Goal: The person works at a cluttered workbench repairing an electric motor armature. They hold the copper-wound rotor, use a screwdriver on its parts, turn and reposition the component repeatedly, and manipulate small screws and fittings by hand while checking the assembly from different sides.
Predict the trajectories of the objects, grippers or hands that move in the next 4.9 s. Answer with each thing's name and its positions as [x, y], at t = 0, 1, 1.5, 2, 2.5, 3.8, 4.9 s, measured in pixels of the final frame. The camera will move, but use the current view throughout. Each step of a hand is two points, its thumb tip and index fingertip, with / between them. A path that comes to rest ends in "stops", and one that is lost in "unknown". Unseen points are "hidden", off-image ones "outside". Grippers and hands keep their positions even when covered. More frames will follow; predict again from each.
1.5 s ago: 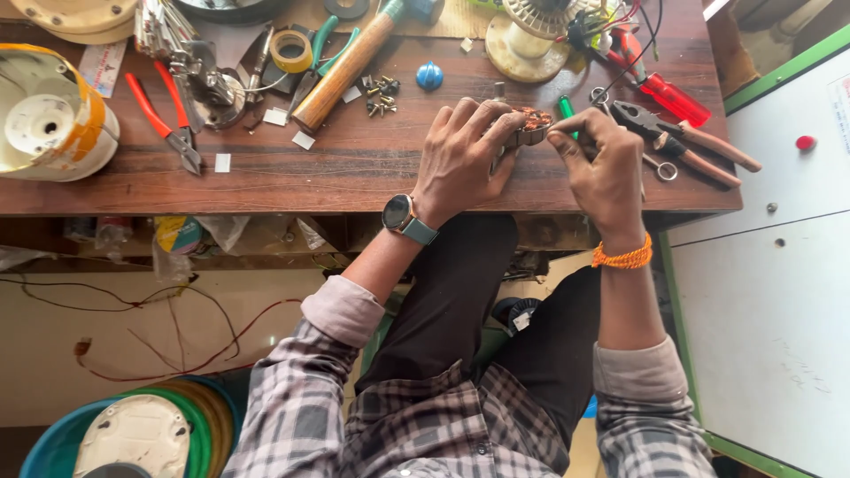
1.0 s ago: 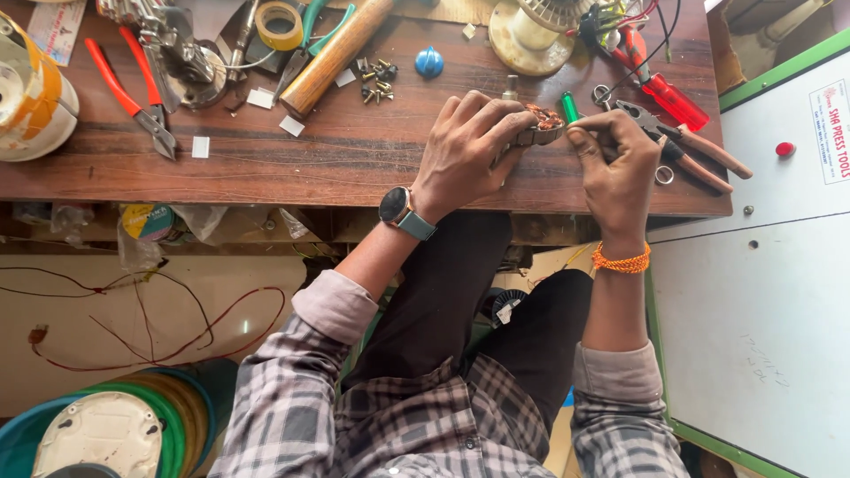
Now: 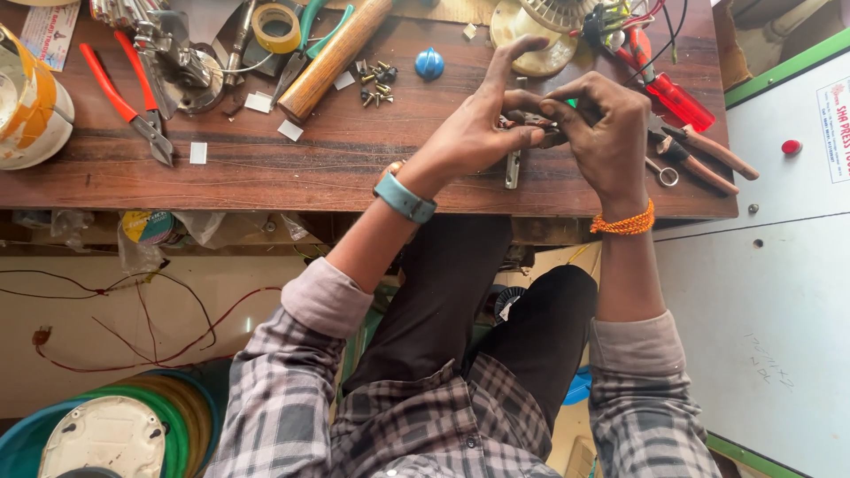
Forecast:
copper-wound motor armature with shaft: [519, 131] [538, 134] [538, 137] [533, 132] [532, 134] [532, 134] [551, 130]
left hand: [548, 143]/[539, 37] [542, 144]/[566, 87] [547, 162]/[560, 123] [545, 155]/[550, 120] [541, 156]/[544, 121] [547, 128]/[532, 78] [554, 170]/[559, 62]
right hand: [545, 99]/[551, 97] [553, 158]/[554, 165] [537, 181]/[541, 182] [589, 174]/[593, 176] [596, 108]/[601, 109] [557, 94]/[570, 97] [561, 172]/[565, 174]

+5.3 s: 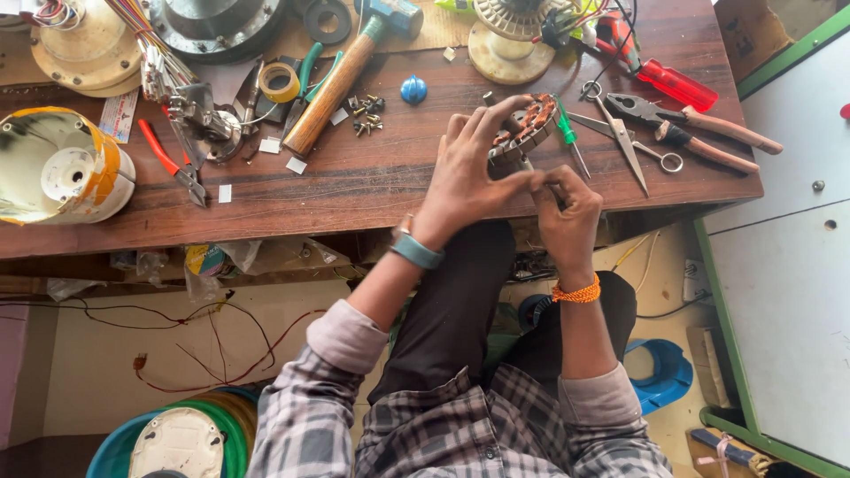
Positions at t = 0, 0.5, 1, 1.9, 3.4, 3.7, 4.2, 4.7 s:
copper-wound motor armature with shaft: [513, 135] [503, 139] [498, 140] [497, 139] [525, 129] [505, 145] [498, 148] [491, 142]
left hand: [536, 176]/[521, 98] [506, 161]/[514, 126] [502, 163]/[505, 124] [500, 104]/[481, 69] [533, 152]/[542, 114] [508, 171]/[515, 136] [505, 168]/[509, 135] [506, 149]/[483, 104]
right hand: [530, 180]/[535, 185] [563, 169]/[566, 164] [535, 119]/[539, 114] [515, 91]/[526, 90] [555, 175]/[565, 179] [568, 152]/[573, 150] [531, 124]/[537, 119] [511, 105]/[520, 101]

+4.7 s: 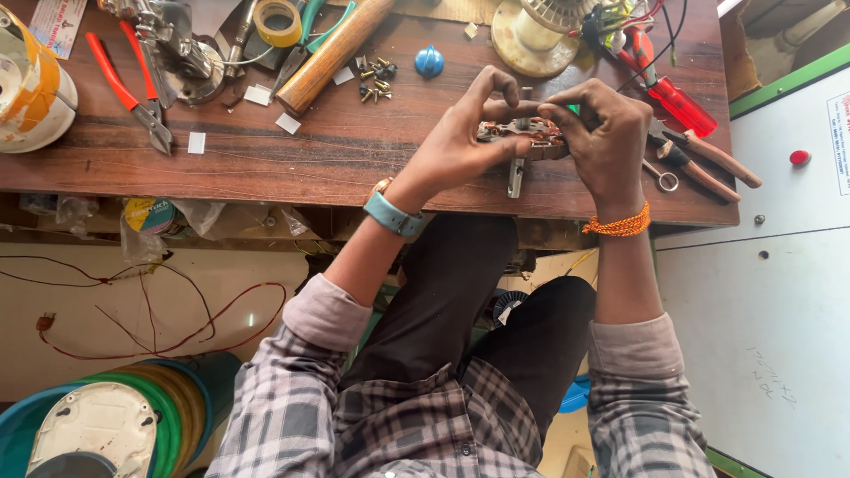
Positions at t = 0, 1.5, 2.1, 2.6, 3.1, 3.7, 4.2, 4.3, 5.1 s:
copper-wound motor armature with shaft: [519, 138] [543, 143] [521, 148] [518, 147] [521, 146] [534, 142] [544, 146] [544, 146] [526, 151]
left hand: [535, 148]/[517, 96] [553, 176]/[562, 127] [513, 174]/[533, 140] [524, 173]/[539, 137] [542, 141]/[525, 83] [531, 180]/[532, 66] [549, 200]/[566, 131] [552, 175]/[564, 125] [513, 185]/[528, 145]
right hand: [544, 102]/[553, 100] [541, 193]/[548, 198] [578, 150]/[587, 147] [557, 122]/[564, 119] [545, 106]/[563, 106] [541, 185]/[548, 188] [541, 204]/[540, 214] [549, 202]/[547, 210] [556, 160]/[566, 157]

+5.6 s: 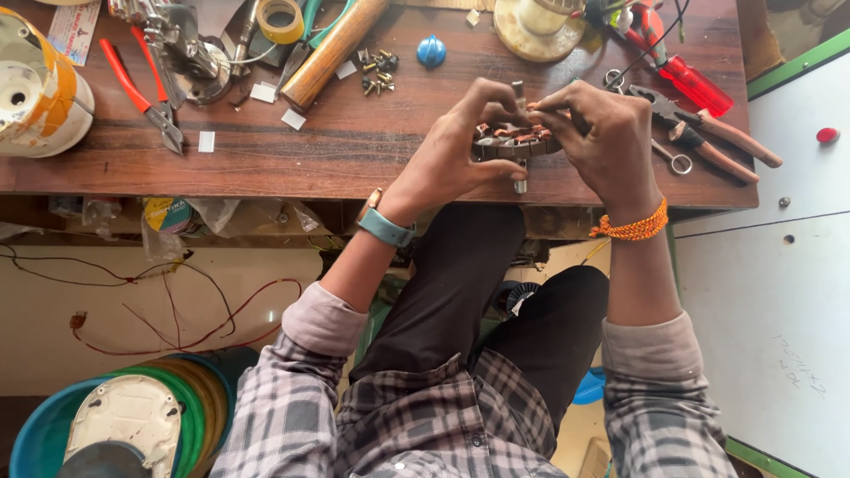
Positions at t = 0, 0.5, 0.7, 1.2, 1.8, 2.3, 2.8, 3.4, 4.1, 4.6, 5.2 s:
copper-wound motor armature with shaft: [515, 138] [519, 127] [520, 128] [524, 132] [530, 133] [533, 136] [539, 135] [539, 131] [542, 133] [529, 137] [535, 143]
left hand: [525, 174]/[513, 104] [522, 166]/[512, 56] [523, 168]/[514, 46] [521, 169]/[542, 80] [520, 163]/[541, 130] [529, 163]/[541, 136] [551, 172]/[552, 93] [543, 168]/[550, 144] [554, 170]/[555, 110] [536, 162]/[550, 128] [541, 162]/[554, 127]
right hand: [535, 109]/[542, 102] [533, 130]/[548, 130] [527, 163]/[539, 167] [514, 171]/[524, 177] [528, 167]/[533, 168] [545, 171]/[534, 179] [544, 165]/[530, 176] [544, 165]/[535, 170] [560, 184]/[556, 184] [566, 193]/[553, 195] [586, 140]/[590, 141]

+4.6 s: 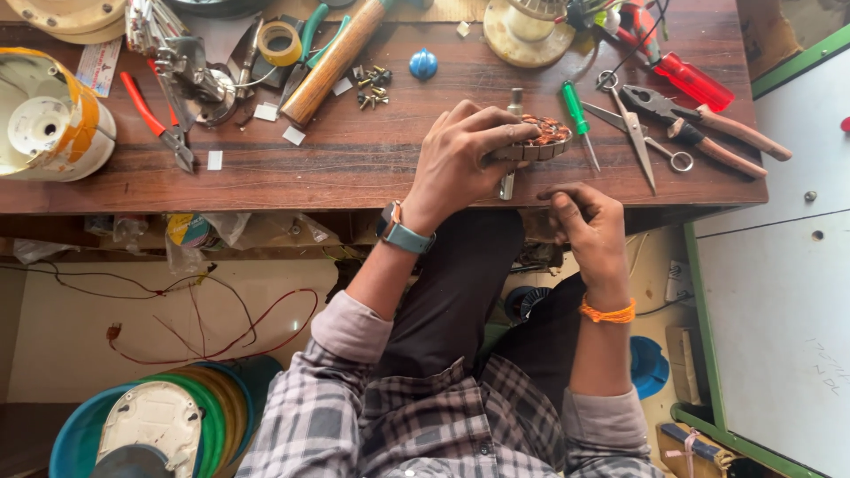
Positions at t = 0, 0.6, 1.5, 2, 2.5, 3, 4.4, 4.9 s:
copper-wound motor armature with shaft: [515, 141] [520, 146] [523, 138] [531, 133] [538, 128] [500, 118] [492, 131] [490, 132]
left hand: [524, 165]/[534, 130] [528, 165]/[536, 129] [537, 159]/[528, 83] [549, 164]/[542, 58] [564, 159]/[571, 116] [498, 138]/[510, 101] [484, 156]/[494, 117] [473, 156]/[490, 119]
right hand: [557, 195]/[546, 197] [569, 141]/[575, 141] [550, 91]/[560, 90] [562, 168]/[573, 172] [574, 183]/[576, 185] [572, 203]/[567, 212] unknown

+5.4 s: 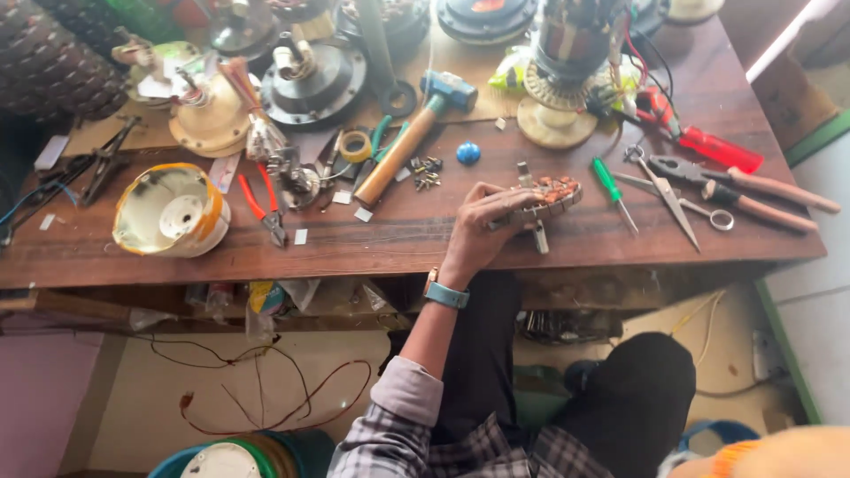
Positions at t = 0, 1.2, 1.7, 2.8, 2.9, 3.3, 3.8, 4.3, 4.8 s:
copper-wound motor armature with shaft: [535, 204] [539, 203] [538, 204] [540, 196] [545, 195] [549, 200] [544, 199] [547, 200] [549, 194]
left hand: [528, 228]/[535, 197] [531, 224]/[540, 192] [531, 226]/[541, 189] [540, 217]/[546, 180] [544, 213]/[550, 177] [553, 222]/[556, 185] [540, 222]/[552, 187] [552, 221]/[556, 186] [562, 219]/[531, 173]
right hand: outside/[751, 473] [578, 231]/[577, 221] [538, 242]/[547, 224] [555, 228]/[555, 219] [557, 224]/[556, 215] [563, 230]/[558, 223] [581, 246]/[576, 242] [601, 193]/[588, 187] [568, 164]/[554, 150]

